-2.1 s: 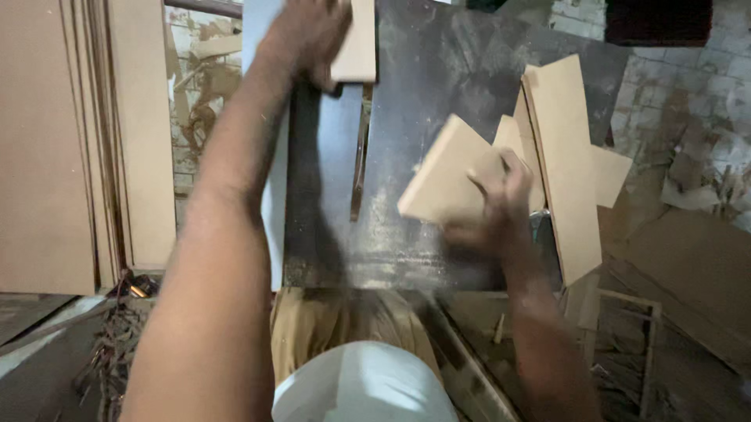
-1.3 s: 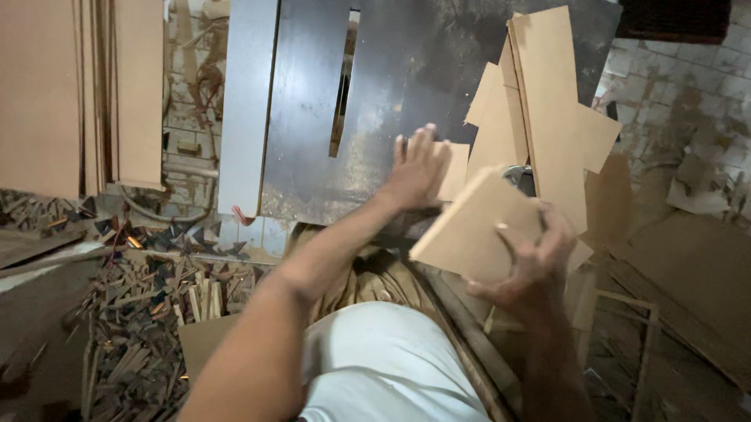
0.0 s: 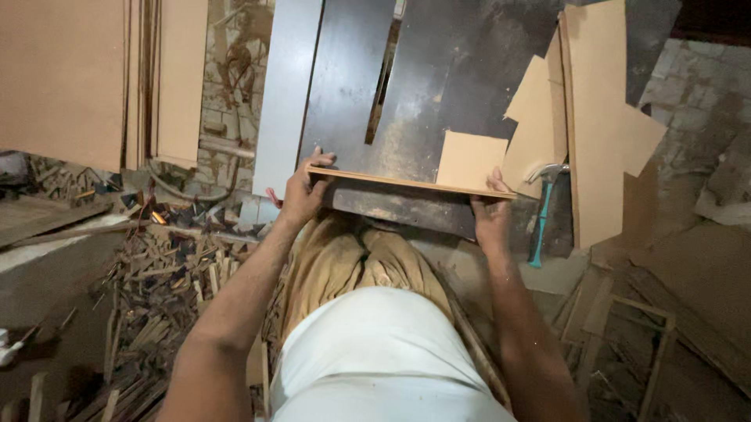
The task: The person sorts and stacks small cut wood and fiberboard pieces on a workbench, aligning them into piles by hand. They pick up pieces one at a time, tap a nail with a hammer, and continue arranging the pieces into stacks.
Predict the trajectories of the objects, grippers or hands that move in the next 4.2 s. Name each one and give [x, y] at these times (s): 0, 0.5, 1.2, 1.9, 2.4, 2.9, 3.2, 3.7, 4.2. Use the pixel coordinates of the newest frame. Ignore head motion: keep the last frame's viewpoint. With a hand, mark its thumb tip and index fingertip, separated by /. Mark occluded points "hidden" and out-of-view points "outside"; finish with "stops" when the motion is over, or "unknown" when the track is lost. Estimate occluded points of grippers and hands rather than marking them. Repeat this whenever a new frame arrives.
long fiberboard strip: [411, 183] [407, 164] [406, 145] [466, 67] [576, 198] [510, 189] [385, 155] [367, 146] [380, 94]
small fiberboard square: hidden hidden hidden [375, 10] [427, 144] [457, 162] [472, 171] stops
left hand: [327, 177]/[328, 164] [337, 171]/[318, 129] [324, 169]/[352, 103] [345, 54]/outside [397, 185]/[420, 115] [427, 214]/[435, 161] [339, 205]/[321, 148] [315, 175]/[340, 105] [325, 125]/[353, 48]
right hand: [473, 193]/[489, 181] [470, 190]/[480, 175] [464, 165]/[476, 157] [500, 90]/[522, 78] [594, 247]/[606, 245] [543, 229]/[559, 219] [420, 176]/[432, 167] [396, 161]/[412, 151] [408, 111]/[423, 102]

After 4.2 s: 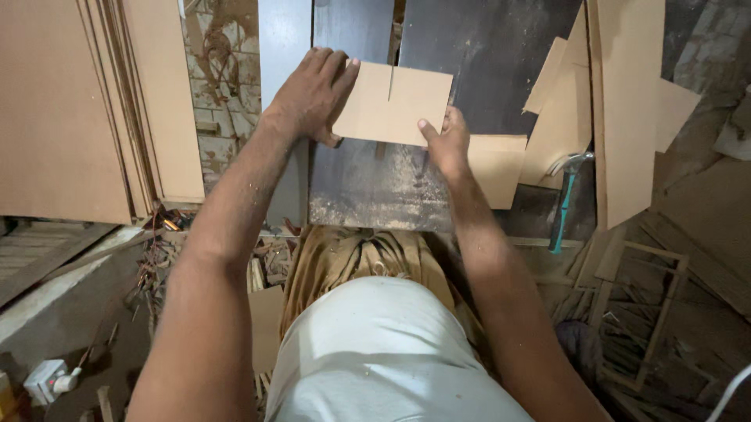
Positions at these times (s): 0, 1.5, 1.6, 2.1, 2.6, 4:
small fiberboard square: hidden [419, 244] [433, 246] [394, 216] [378, 178] [381, 154]
left hand: [332, 145]/[353, 59] [417, 293]/[411, 222] [430, 293]/[422, 227] [365, 230]/[372, 204] [357, 184]/[346, 156] [343, 173]/[356, 151]
right hand: [419, 117]/[433, 102] [512, 282]/[513, 274] [490, 286]/[491, 264] [413, 219]/[410, 206] [404, 202]/[411, 172] [421, 180]/[409, 164]

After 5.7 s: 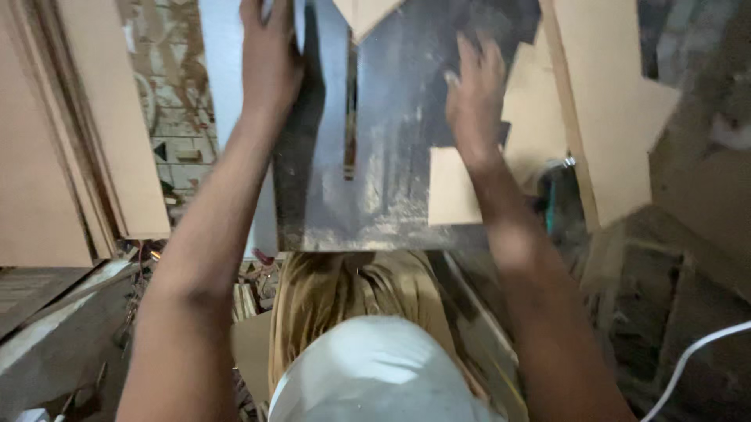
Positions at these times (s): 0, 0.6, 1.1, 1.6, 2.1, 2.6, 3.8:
small fiberboard square: [453, 186] [458, 183] [423, 227] [421, 228] [359, 204] [354, 191] [355, 158]
left hand: [299, 19]/outside [443, 214]/[418, 177] [400, 233]/[396, 206] [389, 249]/[403, 222] [335, 209]/[325, 186] [321, 227]/[329, 196] [316, 182]/[330, 156]
right hand: [448, 73]/[460, 27] [471, 205]/[487, 192] [437, 239]/[442, 225] [419, 231]/[434, 207] [392, 233]/[388, 204] [387, 215]/[372, 198] [388, 185]/[371, 167]

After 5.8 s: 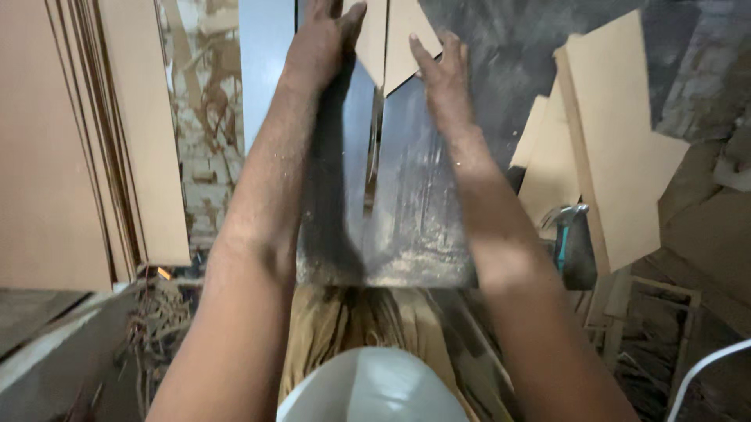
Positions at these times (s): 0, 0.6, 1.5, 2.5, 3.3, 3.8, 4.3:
small fiberboard square: [387, 38] [387, 15] [387, 15] hidden hidden hidden hidden
longer fiberboard strip: [613, 143] [613, 143] [623, 146] [414, 261] [436, 216] [433, 212] [446, 176]
left hand: [361, 15]/outside [291, 196]/[266, 156] [407, 315]/[405, 294] [314, 279]/[298, 244] [333, 239]/[301, 208] [325, 255]/[334, 191] [323, 220]/[339, 148]
right hand: [421, 63]/[399, 17] [500, 208]/[533, 181] [701, 260]/[703, 244] [532, 276]/[551, 256] [489, 253]/[498, 236] [468, 247]/[476, 231] [473, 211]/[483, 195]

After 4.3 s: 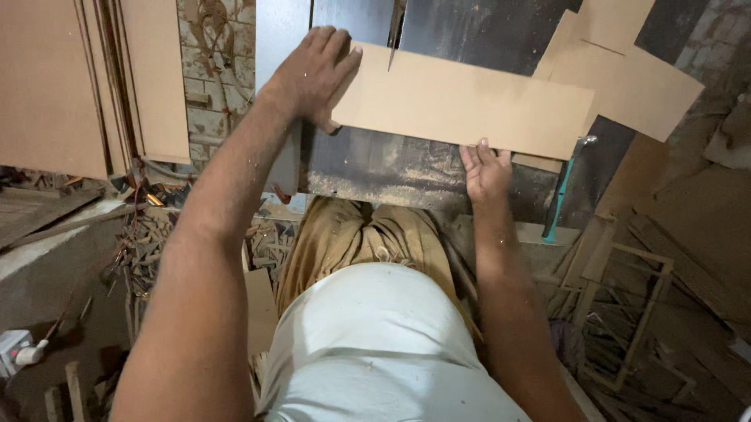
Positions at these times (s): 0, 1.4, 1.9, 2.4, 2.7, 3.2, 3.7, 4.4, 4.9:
longer fiberboard strip: [458, 100] [636, 185] [431, 160] [415, 138] [420, 109] [489, 38] [618, 201] [454, 179] [377, 136]
small fiberboard square: hidden [505, 189] [506, 180] [506, 170] [506, 170] [506, 170] [506, 170] hidden hidden
small fiberboard square: hidden hidden hidden hidden hidden outside [454, 189] [498, 168] [498, 168]
left hand: [331, 128]/[355, 45] [487, 166]/[486, 132] [344, 169]/[339, 130] [328, 170]/[351, 99] [328, 144]/[356, 68] [338, 51]/outside [425, 222]/[457, 158] [403, 189]/[390, 149] [342, 162]/[340, 108]
right hand: [483, 133]/[494, 119] [602, 228]/[627, 210] [481, 186]/[479, 173] [449, 166]/[451, 152] [454, 141]/[458, 127] [489, 76]/[498, 63] [597, 234]/[610, 223] [498, 206]/[497, 191] [424, 160]/[430, 144]

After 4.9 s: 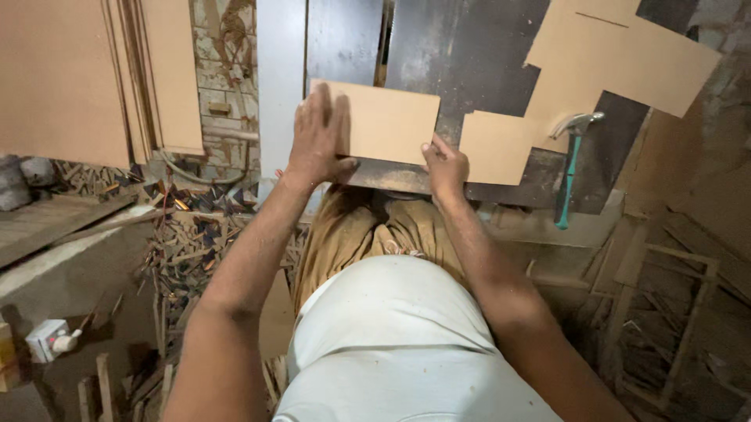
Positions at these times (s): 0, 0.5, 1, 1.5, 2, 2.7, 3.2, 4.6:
longer fiberboard strip: [375, 122] [376, 107] [392, 27] [503, 104] [619, 250] [619, 250] hidden hidden
small fiberboard square: hidden hidden hidden [317, 22] [417, 207] [495, 147] [427, 146] [376, 139]
left hand: [343, 149]/[337, 94] [329, 146]/[345, 72] [335, 70]/outside [308, 95]/outside [421, 251]/[400, 181] [487, 181]/[462, 133] [403, 157]/[393, 133] [361, 148]/[358, 147]
right hand: [423, 145]/[430, 130] [419, 131]/[429, 111] [429, 49]/[441, 26] [512, 136]/[523, 121] [584, 270]/[579, 265] [505, 161]/[528, 145] [447, 163]/[452, 141] [412, 164]/[400, 139]

